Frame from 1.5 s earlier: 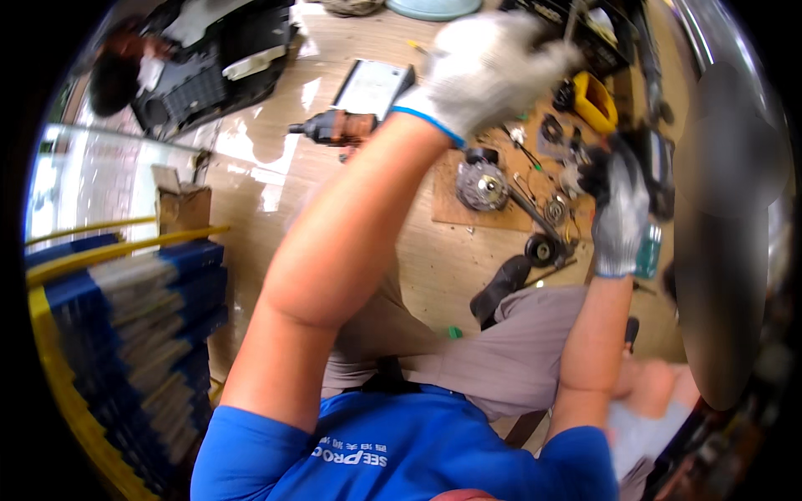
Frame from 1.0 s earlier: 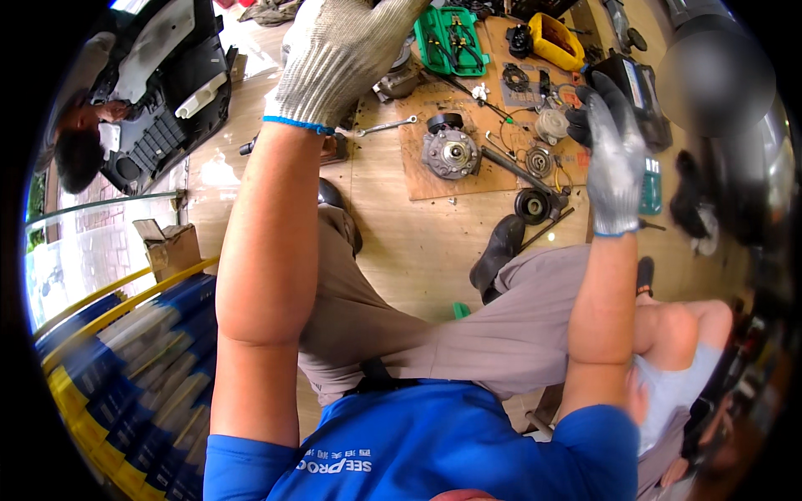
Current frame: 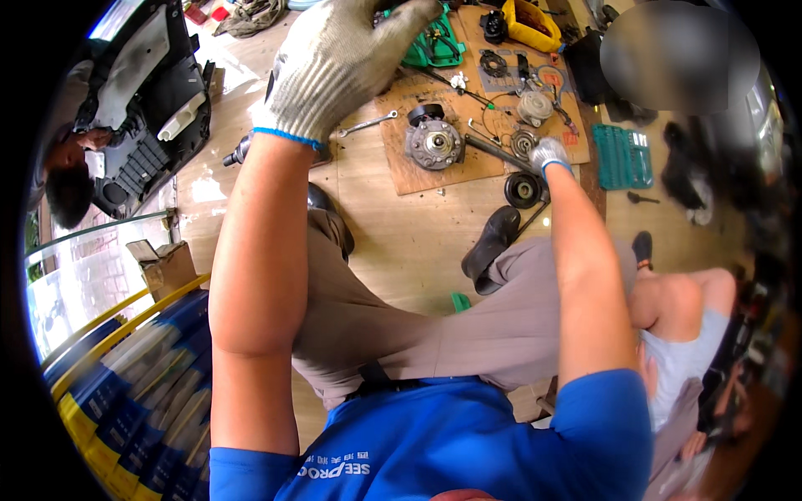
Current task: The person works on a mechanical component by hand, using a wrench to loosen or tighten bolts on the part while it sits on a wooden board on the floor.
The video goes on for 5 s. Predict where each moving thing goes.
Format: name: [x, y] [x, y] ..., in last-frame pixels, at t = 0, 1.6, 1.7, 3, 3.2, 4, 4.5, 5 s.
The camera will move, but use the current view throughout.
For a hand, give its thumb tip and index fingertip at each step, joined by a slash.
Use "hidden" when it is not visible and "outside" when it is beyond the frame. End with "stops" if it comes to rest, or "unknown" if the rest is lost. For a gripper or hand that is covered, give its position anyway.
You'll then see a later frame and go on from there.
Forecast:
silver L-shaped socket wrench: [486, 133] [481, 114] [479, 109] [465, 150] [439, 163] [416, 174] [439, 151] [456, 148]
left hand: outside/[408, 5] [439, 33]/[408, 22] [439, 38]/[409, 27] [408, 53]/[376, 39] [370, 26]/[339, 15] [350, 54]/[326, 46] [369, 59]/[345, 44] [386, 84]/[363, 66]
right hand: [529, 155]/[534, 152] [496, 103]/[495, 102] [500, 99]/[498, 98] [482, 141]/[477, 137] [470, 153]/[468, 153] [460, 153]/[459, 156] [442, 159]/[442, 147] [433, 143]/[431, 142]

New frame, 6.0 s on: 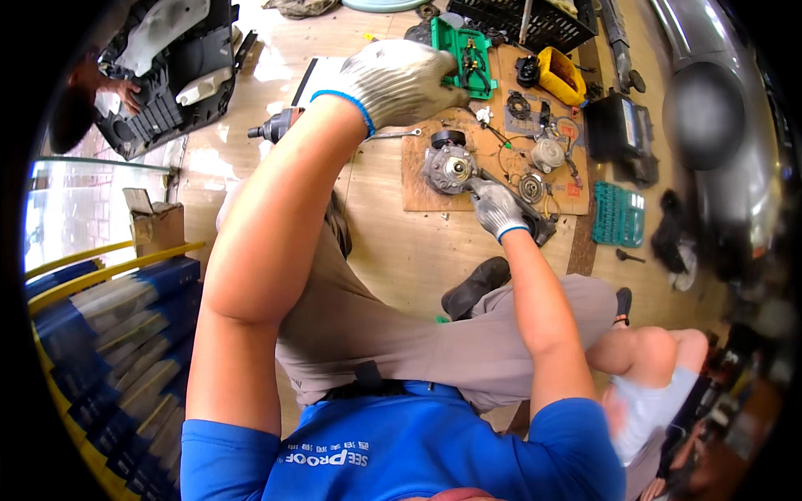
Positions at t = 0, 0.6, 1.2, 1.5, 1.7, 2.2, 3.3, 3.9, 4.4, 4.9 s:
left hand: [465, 94]/[437, 78] [469, 92]/[446, 82] [471, 106]/[453, 85] [479, 116]/[457, 95] [477, 117]/[456, 96] [481, 111]/[454, 91] [472, 118]/[460, 105] [481, 121]/[461, 101] stops
right hand: [478, 191]/[475, 187] [475, 189]/[477, 177] [475, 171]/[472, 176] [470, 175]/[470, 173] [471, 185]/[477, 177] [468, 194]/[472, 193] [470, 180]/[472, 176] stops

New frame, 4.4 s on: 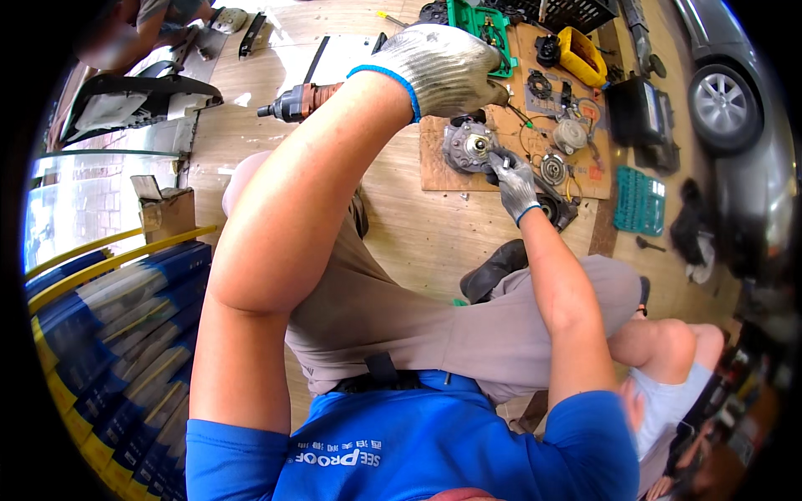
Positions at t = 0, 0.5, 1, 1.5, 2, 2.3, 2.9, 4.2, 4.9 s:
left hand: [501, 91]/[478, 69] [502, 92]/[479, 70] [505, 95]/[483, 73] [505, 96]/[485, 73] [506, 98]/[484, 74] [504, 97]/[482, 77] [503, 95]/[480, 78] [487, 82]/[471, 79] [500, 91]/[477, 79]

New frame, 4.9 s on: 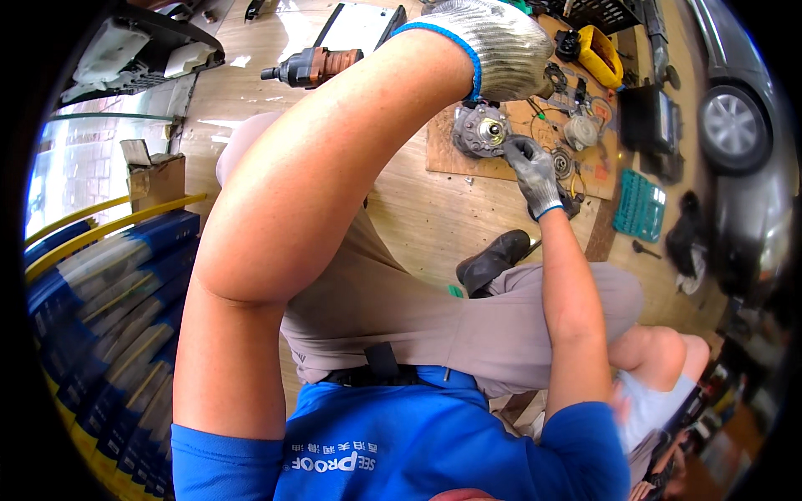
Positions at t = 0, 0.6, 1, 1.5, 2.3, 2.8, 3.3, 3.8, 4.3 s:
silver L-shaped socket wrench: [505, 150] [501, 136] [499, 140] [513, 151] [512, 162] stops
left hand: [537, 77]/[512, 61] [553, 58]/[512, 46] [448, 105]/[446, 113] [488, 175]/[502, 178] [496, 158]/[511, 155] stops
right hand: [507, 145]/[506, 142] [498, 139]/[501, 135] [477, 143]/[489, 125] [513, 155]/[515, 149] [516, 162]/[513, 146] [514, 164]/[514, 154] [511, 167]/[506, 156] [528, 153]/[522, 149] [515, 155]/[512, 157]

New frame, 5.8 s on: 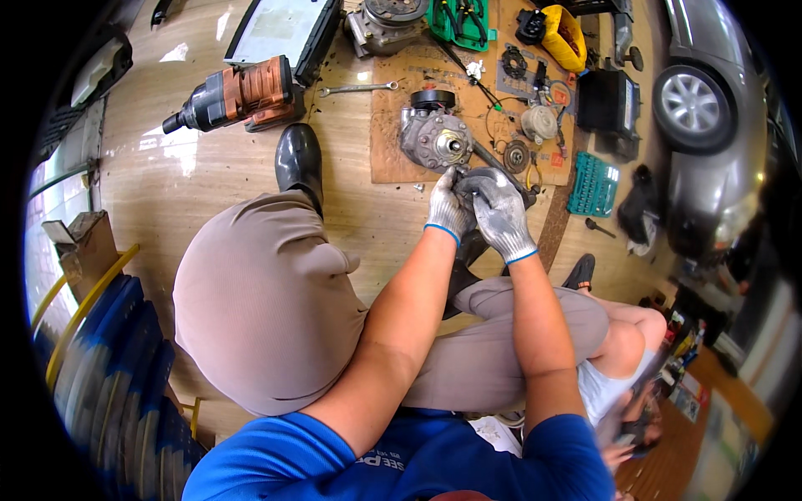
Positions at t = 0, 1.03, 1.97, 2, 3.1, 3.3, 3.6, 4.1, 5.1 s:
silver L-shaped socket wrench: [469, 178] [472, 176] [495, 183] [494, 183] [547, 180] [551, 177] [560, 191] [575, 178] [506, 192]
left hand: [451, 168]/[464, 165] [451, 168]/[465, 164] [463, 174]/[477, 174] [463, 174]/[477, 173] [487, 178]/[497, 182] [487, 175]/[496, 181] [514, 193]/[524, 196] [532, 214]/[520, 219] [515, 224]/[501, 224]
right hand: [475, 193]/[467, 182] [480, 188]/[473, 170] [499, 193]/[499, 180] [499, 193]/[499, 181] [569, 180]/[567, 167] [577, 177]/[574, 166] [590, 177]/[590, 164] [567, 178]/[565, 170] [511, 210]/[511, 212]

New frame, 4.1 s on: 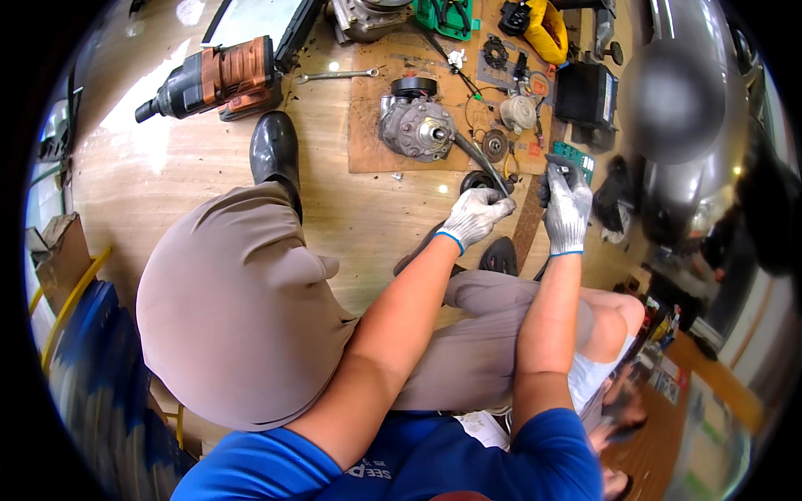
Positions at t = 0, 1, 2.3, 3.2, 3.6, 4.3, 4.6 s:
silver L-shaped socket wrench: [560, 168] [489, 180] [493, 151] stops
left hand: [515, 203]/[502, 208] [497, 213]/[481, 213] [438, 189]/[431, 199] [438, 192]/[429, 200] [446, 197]/[439, 203] [430, 197]/[425, 206] [431, 195]/[426, 205]
right hand: [551, 167]/[549, 159] [493, 199]/[492, 201] [491, 156]/[494, 161] [493, 166]/[495, 172] [510, 166]/[512, 173] [490, 172]/[491, 179] [495, 172]/[494, 173]

